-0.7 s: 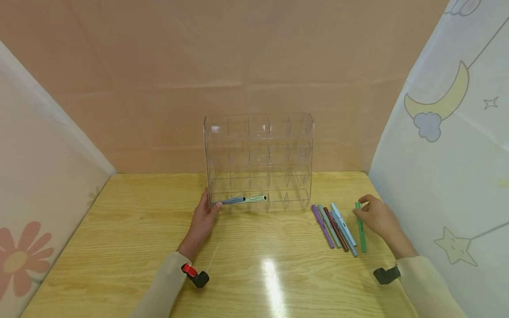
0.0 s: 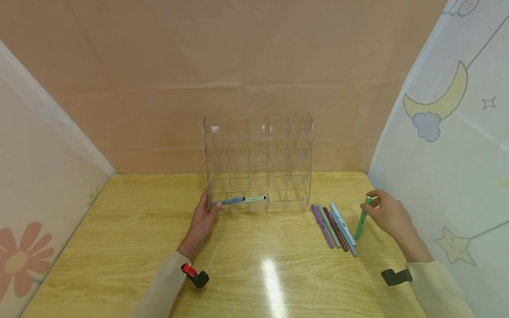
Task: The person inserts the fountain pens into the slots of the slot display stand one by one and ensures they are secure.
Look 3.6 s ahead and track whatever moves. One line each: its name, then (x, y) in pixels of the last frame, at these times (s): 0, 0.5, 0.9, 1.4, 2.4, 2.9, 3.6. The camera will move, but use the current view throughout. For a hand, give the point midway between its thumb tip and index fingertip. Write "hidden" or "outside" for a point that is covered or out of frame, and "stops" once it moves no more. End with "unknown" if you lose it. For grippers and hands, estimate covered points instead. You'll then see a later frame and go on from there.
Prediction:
green fountain pen: (363, 218) (362, 213) (362, 207) (361, 199) (352, 190) (341, 186) (309, 189)
right hand: (373, 202) (374, 200) (375, 198) (375, 193) (368, 188) (360, 187) (325, 190)

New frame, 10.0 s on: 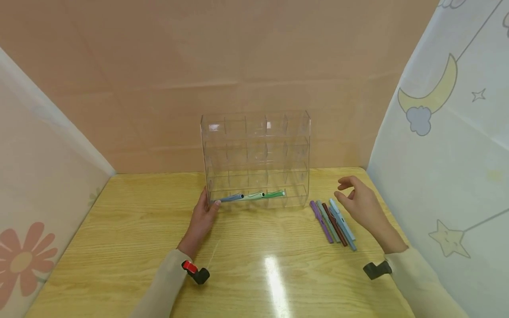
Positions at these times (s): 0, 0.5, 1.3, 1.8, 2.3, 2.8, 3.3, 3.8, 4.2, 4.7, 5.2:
right hand: (343, 188) (345, 193) (346, 201) (343, 203) (342, 204) (341, 205) (338, 205) (337, 204) (337, 205) (338, 205) (345, 203)

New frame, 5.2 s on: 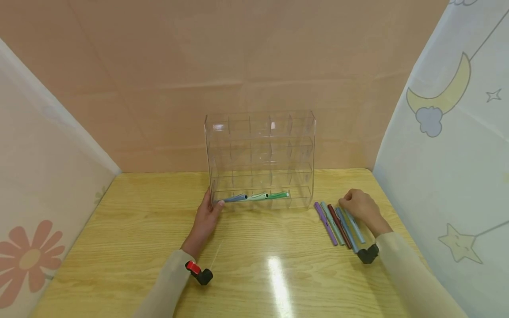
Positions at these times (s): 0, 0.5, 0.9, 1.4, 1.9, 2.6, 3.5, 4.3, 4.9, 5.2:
pale sky-blue fountain pen: (353, 222) (358, 221) (359, 220) (355, 215) (352, 210) (335, 199) (320, 188) (307, 186) (301, 190) (296, 193)
right hand: (351, 205) (354, 203) (355, 200) (351, 197) (349, 191) (347, 186) (338, 173) (328, 177) (317, 183) (313, 185)

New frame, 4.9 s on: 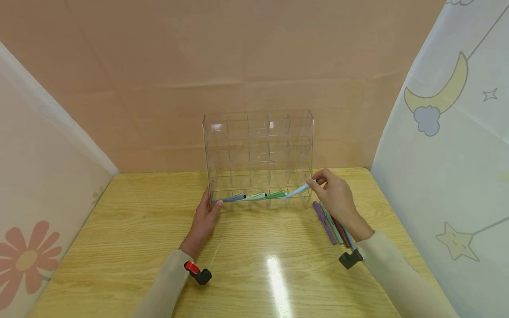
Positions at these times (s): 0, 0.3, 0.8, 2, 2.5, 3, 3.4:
pale sky-blue fountain pen: (300, 190) (295, 193) (290, 195) stops
right hand: (316, 182) (311, 185) (307, 189) stops

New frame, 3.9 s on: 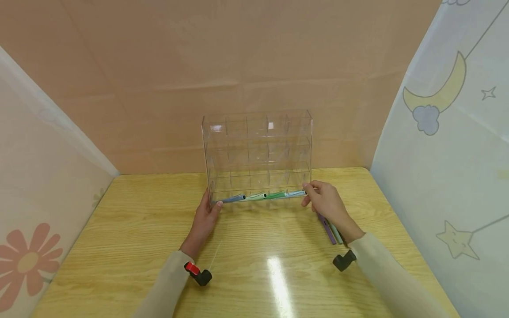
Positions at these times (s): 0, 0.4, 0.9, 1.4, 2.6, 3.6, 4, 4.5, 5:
steel-blue fountain pen: hidden (348, 235) (348, 235) (348, 235) (347, 230) (349, 229) (351, 229) (357, 227) (358, 219)
right hand: (308, 189) (315, 189) (325, 192) (339, 198) (345, 215) (348, 217) (352, 217) (358, 213) (369, 207)

